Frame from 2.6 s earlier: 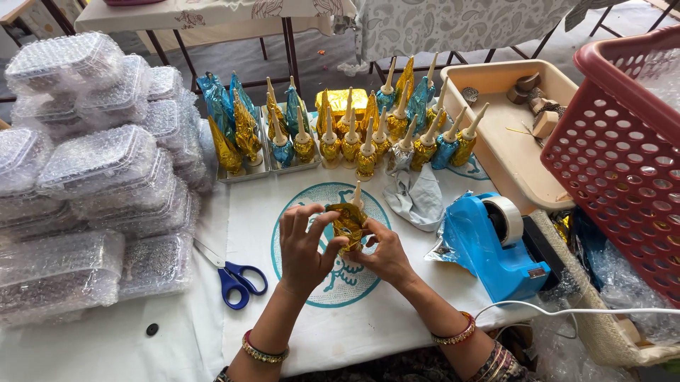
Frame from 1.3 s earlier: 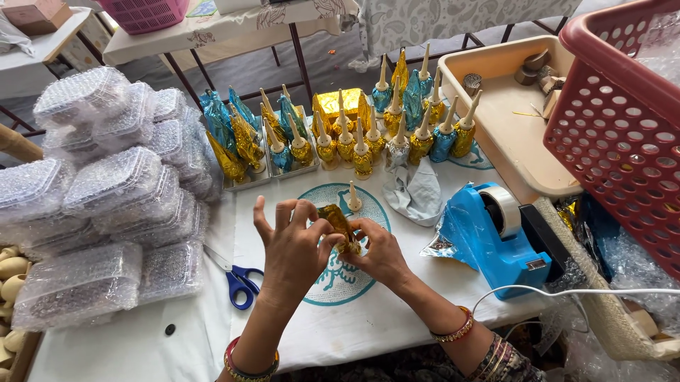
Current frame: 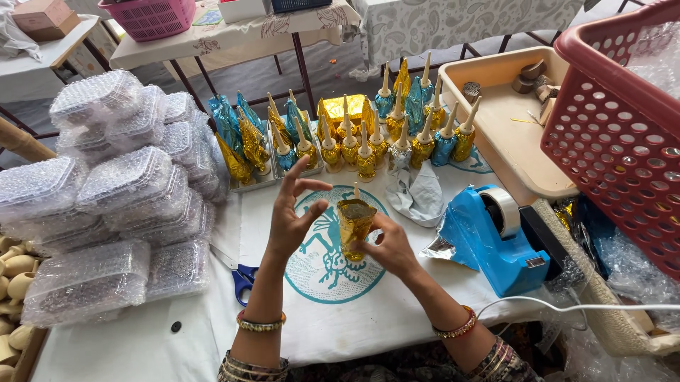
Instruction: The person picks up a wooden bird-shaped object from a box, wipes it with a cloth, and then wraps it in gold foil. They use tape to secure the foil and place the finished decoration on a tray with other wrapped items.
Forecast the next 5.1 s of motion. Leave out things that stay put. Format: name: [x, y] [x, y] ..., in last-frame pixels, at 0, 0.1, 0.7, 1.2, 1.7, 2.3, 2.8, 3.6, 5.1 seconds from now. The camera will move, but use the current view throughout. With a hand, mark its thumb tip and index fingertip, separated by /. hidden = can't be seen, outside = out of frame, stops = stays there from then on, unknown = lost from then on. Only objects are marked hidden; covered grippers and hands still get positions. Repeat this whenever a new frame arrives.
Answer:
gold foil-wrapped wooden piece: [355, 228] [357, 228] [361, 230] [357, 230] [357, 230] [358, 234] [358, 235] [357, 234] [341, 210]
pointed wooden top piece: [356, 192] [356, 192] [353, 196] [350, 201] [346, 213] hidden hidden hidden [334, 181]
left hand: [331, 207]/[311, 161] [333, 228]/[320, 174] [356, 265]/[355, 225] [357, 263]/[356, 234] [356, 263]/[355, 233] [357, 263]/[355, 232] [357, 264]/[355, 233] [358, 263]/[356, 230] [351, 247]/[348, 220]
right hand: [351, 242]/[358, 227] [366, 222]/[367, 216] [355, 196]/[353, 192] [374, 173]/[380, 167] [343, 196]/[347, 191] [344, 205]/[350, 203] [344, 209]/[351, 207] [349, 205]/[351, 204] [373, 203]/[373, 180]

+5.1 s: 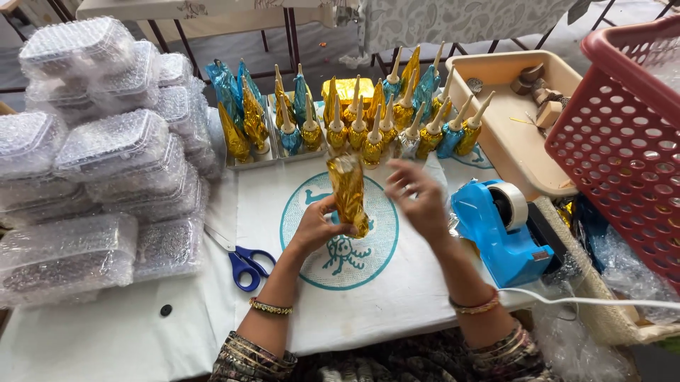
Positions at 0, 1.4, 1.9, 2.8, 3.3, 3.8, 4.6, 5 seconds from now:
gold foil-wrapped wooden piece: [350, 196] [339, 193] [338, 194] [336, 195] [342, 194] [340, 195] [341, 195] [335, 188]
pointed wooden top piece: [345, 166] [341, 174] [336, 176] [333, 173] [343, 174] [339, 178] [340, 179] [330, 158]
left hand: [358, 234]/[354, 206] [325, 209]/[330, 207] [327, 210]/[333, 200] [326, 210]/[333, 207] [329, 209]/[328, 207] [336, 223]/[332, 215] [337, 221]/[335, 214] [339, 217]/[336, 209]
right hand: [387, 190]/[389, 167] [350, 207]/[342, 202] [349, 209]/[341, 201] [345, 208]/[343, 192] [341, 218]/[342, 193] [343, 214]/[341, 194] stops

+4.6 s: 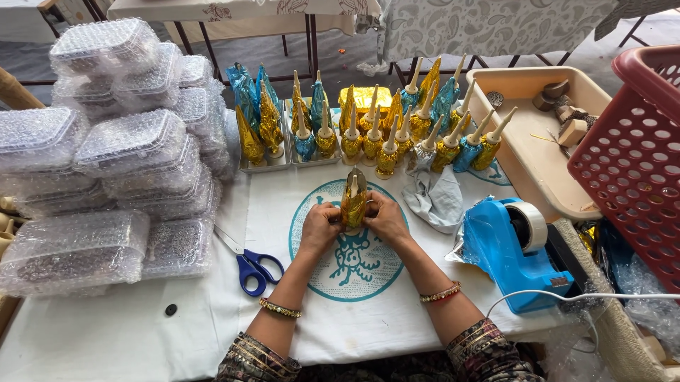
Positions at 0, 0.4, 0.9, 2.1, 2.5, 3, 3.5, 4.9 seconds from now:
gold foil-wrapped wooden piece: [354, 203] [348, 195] [339, 170] [356, 176] [363, 181] [362, 183] [357, 179] [347, 182]
pointed wooden top piece: [354, 187] [345, 165] [331, 134] [356, 144] [368, 153] [369, 156] [356, 147] [328, 148]
strip of clear tape: hidden hidden hidden hidden [549, 243] [559, 282] [566, 289] [373, 218]
left hand: [349, 228]/[347, 221] [351, 225]/[348, 216] [349, 207]/[350, 198] [357, 212]/[355, 203] [360, 217]/[360, 208] [360, 218]/[359, 210] [360, 216]/[361, 207] [361, 220]/[367, 214]
right hand: [359, 218]/[356, 201] [358, 218]/[357, 201] [378, 201]/[376, 187] [577, 273]/[575, 268] [556, 257]/[555, 257] [564, 284]/[585, 267] [573, 292]/[589, 278] [378, 220]/[380, 216]

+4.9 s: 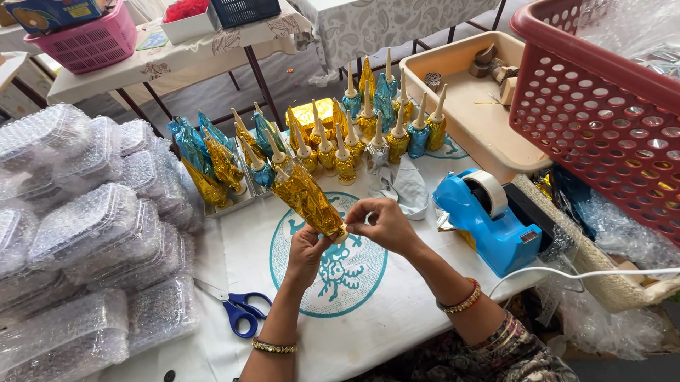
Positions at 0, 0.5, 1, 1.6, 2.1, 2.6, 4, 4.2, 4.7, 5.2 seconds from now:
gold foil-wrapped wooden piece: [309, 202] [314, 206] [324, 207] [326, 195] [332, 210] [325, 212] [331, 208] stops
pointed wooden top piece: [282, 175] [291, 185] [308, 188] [317, 166] [333, 197] [318, 199] [329, 187] [330, 188] [334, 191] [329, 190]
left hand: [334, 233]/[338, 225] [334, 234]/[339, 224] [339, 235]/[342, 224] [342, 232]/[334, 220] [335, 229]/[324, 214] [336, 229]/[318, 212] [325, 242]/[307, 207] [326, 242]/[307, 209] [314, 229]/[301, 205] [295, 206]/[324, 198]
right hand: [348, 228]/[349, 224] [344, 226]/[346, 216] [345, 224]/[347, 212] [345, 221]/[344, 209] [340, 227]/[338, 217] [344, 225]/[343, 216] [342, 227]/[338, 206] [342, 229]/[340, 199] [336, 239]/[337, 205] [334, 241]/[335, 222]

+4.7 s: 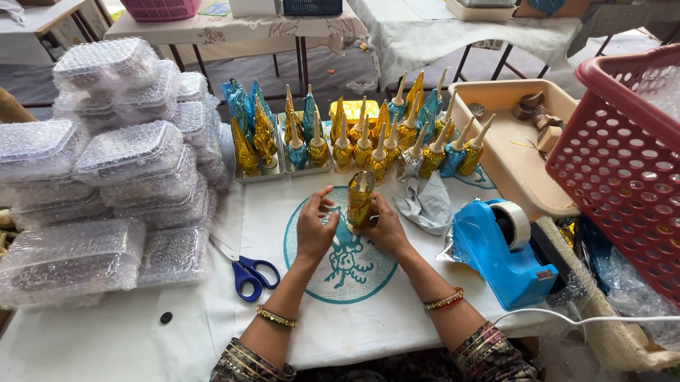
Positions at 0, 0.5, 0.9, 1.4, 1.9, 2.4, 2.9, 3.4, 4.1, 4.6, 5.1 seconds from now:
gold foil-wrapped wooden piece: [360, 201] [358, 203] [361, 203] [369, 211] [365, 205] [365, 203] [366, 203] [366, 208] [356, 199] [364, 168] [339, 158]
pointed wooden top piece: [363, 184] [358, 181] [357, 182] hidden hidden hidden hidden hidden [349, 175] hidden hidden
left hand: [337, 213]/[331, 188] [329, 186]/[359, 185] [345, 184]/[356, 186] [381, 204]/[364, 195] [378, 190]/[365, 183] [360, 206]/[366, 185] [360, 208]/[368, 185] [363, 206]/[366, 196] [342, 212]/[335, 180] [332, 213]/[324, 172] [330, 217]/[327, 177]
right hand: [354, 229]/[363, 197] [351, 231]/[357, 213] [352, 234]/[354, 216] [351, 235]/[355, 219] [351, 235]/[354, 219] [352, 234]/[354, 219] [352, 234]/[354, 218] [351, 234]/[355, 217] [352, 235]/[357, 204] [346, 198]/[357, 179] [336, 185]/[349, 164]

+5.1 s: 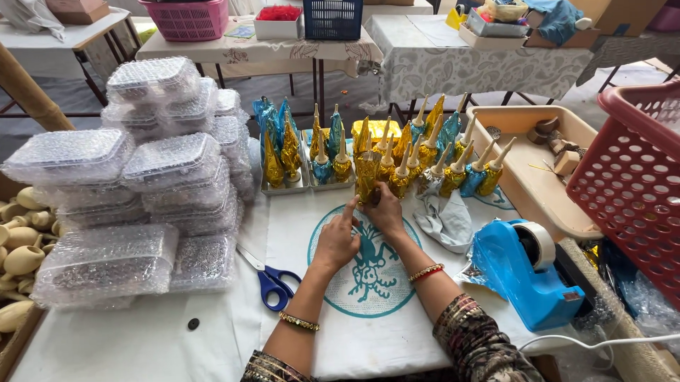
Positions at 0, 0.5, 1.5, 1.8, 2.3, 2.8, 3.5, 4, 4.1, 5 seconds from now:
gold foil-wrapped wooden piece: [367, 178] [369, 182] [370, 184] [363, 188] [369, 182] [370, 181] [382, 177] stops
left hand: [355, 234]/[355, 196] [346, 167]/[347, 165] [351, 164]/[355, 152] [353, 212]/[349, 193] [362, 215]/[351, 182] [363, 217]/[348, 184] [373, 177]/[373, 155] [381, 166]/[379, 156] [388, 169]/[381, 157] [393, 158]/[378, 157]
right hand: [360, 204]/[374, 185] [366, 221]/[372, 208] [363, 230]/[366, 212] [366, 225]/[372, 210] [375, 220]/[382, 189] [381, 218]/[384, 203] [374, 226]/[368, 222] stops

